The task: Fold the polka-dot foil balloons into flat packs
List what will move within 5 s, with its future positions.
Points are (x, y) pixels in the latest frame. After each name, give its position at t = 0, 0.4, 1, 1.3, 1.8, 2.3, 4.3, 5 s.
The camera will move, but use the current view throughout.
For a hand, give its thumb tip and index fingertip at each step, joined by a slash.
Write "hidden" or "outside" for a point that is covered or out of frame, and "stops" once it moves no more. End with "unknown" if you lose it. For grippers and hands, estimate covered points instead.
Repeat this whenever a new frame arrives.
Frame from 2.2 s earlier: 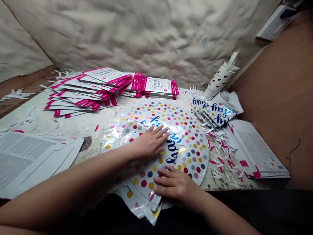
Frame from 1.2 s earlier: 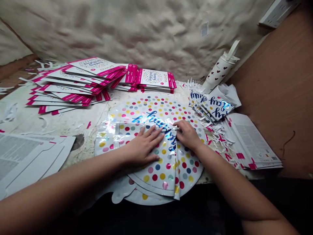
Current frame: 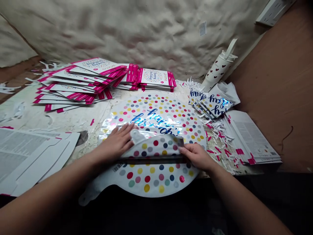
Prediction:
polka-dot foil birthday balloon: (152, 140) (150, 141) (155, 145) (163, 160) (163, 142) (156, 134) (217, 105) (217, 105)
polka-dot foil birthday balloon: (156, 117) (156, 117) (156, 117) (156, 117) (156, 117) (156, 117) (154, 134) (153, 139)
left hand: (135, 140)/(136, 128) (151, 170)/(151, 149) (145, 158)/(150, 143) (148, 162)/(166, 152) (148, 150)/(147, 155) (149, 133)/(145, 137) (101, 174)/(108, 167) (108, 149)/(119, 151)
right hand: (179, 149)/(184, 159) (176, 139)/(179, 141) (174, 173)/(162, 168) (182, 158)/(188, 137) (172, 147)/(170, 151) (151, 142)/(154, 126) (193, 165)/(186, 163) (195, 165)/(189, 147)

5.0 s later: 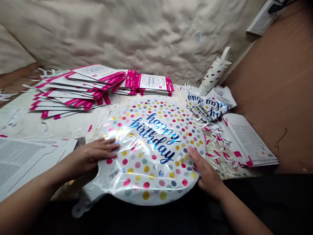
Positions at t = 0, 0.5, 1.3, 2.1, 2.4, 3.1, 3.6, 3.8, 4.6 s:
polka-dot foil birthday balloon: (153, 145) (155, 118) (155, 120) (156, 121) (150, 121) (150, 124) (142, 110) (205, 71) (153, 147)
left hand: (108, 156)/(118, 158) (112, 122)/(110, 128) (130, 150)/(133, 135) unknown
right hand: (195, 169)/(189, 151) (198, 128)/(196, 133) (143, 150)/(148, 131) (119, 138)/(129, 116) (127, 145)/(116, 136) (133, 141)/(123, 133) (151, 115)/(148, 115) (217, 75)/(213, 84) (180, 155)/(169, 150)

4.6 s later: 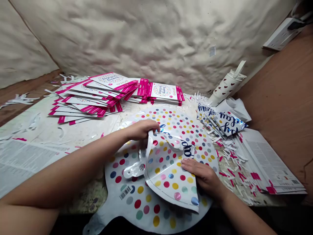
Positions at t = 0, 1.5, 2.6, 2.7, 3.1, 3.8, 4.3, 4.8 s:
polka-dot foil birthday balloon: (169, 166) (178, 155) (170, 163) (169, 161) (170, 152) (161, 146) (175, 163) (173, 175)
left hand: (153, 134)/(158, 130) (145, 153)/(152, 151) (180, 159)/(182, 138) (180, 159)/(181, 136) (147, 149)/(150, 135) (165, 177)/(162, 154) (159, 167)/(168, 156) (155, 177)/(165, 173)
right hand: (193, 173)/(182, 166) (198, 133)/(195, 135) (196, 176)/(198, 149) (193, 175)/(193, 152) (194, 160)/(191, 166) (179, 159)/(173, 153) (189, 171)/(205, 150) (183, 178)/(172, 176)

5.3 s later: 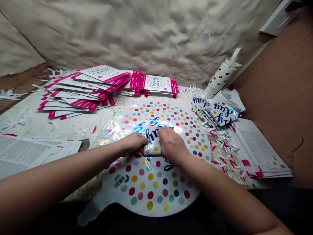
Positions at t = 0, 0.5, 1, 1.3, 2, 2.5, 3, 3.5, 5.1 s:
polka-dot foil birthday balloon: (156, 141) (155, 136) (230, 101) (224, 110) stops
polka-dot foil birthday balloon: (154, 166) (154, 166) (154, 166) (154, 166) (159, 152) (157, 152) (158, 155) (149, 149) (158, 149)
polka-dot foil birthday balloon: hidden hidden hidden hidden hidden hidden hidden (159, 197) (156, 162)
left hand: (153, 141)/(147, 146) (155, 137)/(149, 139) (176, 198)/(184, 193) (171, 205)/(183, 197) (178, 186)/(169, 182) (161, 183)/(164, 181) (145, 192)/(147, 191) (120, 227)/outside (109, 158)/(126, 150)
right hand: (161, 136)/(159, 131) (152, 145)/(153, 128) (226, 114)/(228, 103) (211, 110)/(222, 108) (180, 190)/(178, 190) (174, 180)/(179, 185) (177, 192)/(179, 184) (182, 160)/(182, 163) (207, 163)/(198, 152)

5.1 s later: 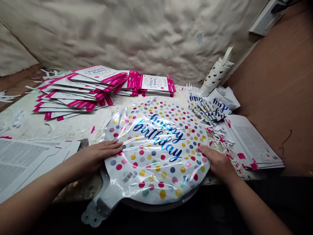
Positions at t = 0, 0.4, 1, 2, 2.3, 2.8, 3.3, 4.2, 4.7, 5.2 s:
polka-dot foil birthday balloon: (157, 145) (158, 124) (155, 124) (154, 121) (154, 120) (157, 119) (179, 123) (199, 75) (159, 146) (158, 150)
polka-dot foil birthday balloon: (156, 157) (155, 159) (151, 168) stops
left hand: (109, 156)/(125, 148) (113, 120)/(112, 128) (144, 156)/(139, 135) (165, 155)/(157, 132) (168, 155)/(160, 133) (168, 158)/(160, 134) (150, 160)/(150, 152) (126, 142)/(119, 125) (137, 124)/(138, 123) (160, 117)/(161, 125)
right hand: (205, 157)/(196, 147) (202, 128)/(200, 131) (193, 128)/(196, 118) (191, 128)/(200, 122) (160, 121)/(167, 101) (184, 113)/(196, 106) (131, 142)/(120, 131) (207, 96)/(208, 89) (176, 161)/(166, 158) (173, 164)/(165, 162)

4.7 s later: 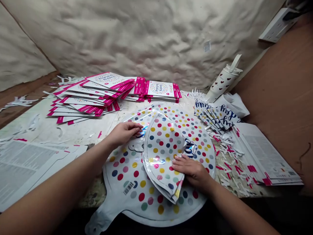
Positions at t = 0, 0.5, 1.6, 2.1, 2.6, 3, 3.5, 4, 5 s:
polka-dot foil birthday balloon: (164, 153) (164, 157) (164, 155) (166, 156) (161, 144) (164, 146) (165, 150) (170, 168) (168, 144)
left hand: (143, 131)/(144, 130) (165, 124)/(166, 132) (163, 140)/(154, 122) (185, 154)/(189, 143) (143, 128)/(145, 123) (168, 175)/(166, 152) (159, 164)/(163, 149) (155, 177)/(166, 168) (165, 140)/(157, 143)
right hand: (182, 171)/(171, 168) (179, 174)/(170, 172) (183, 153)/(184, 138) (188, 179)/(178, 170) (187, 144)/(186, 150) (182, 152)/(184, 143) (184, 179)/(177, 167) (185, 177)/(174, 175) (160, 160)/(160, 137)

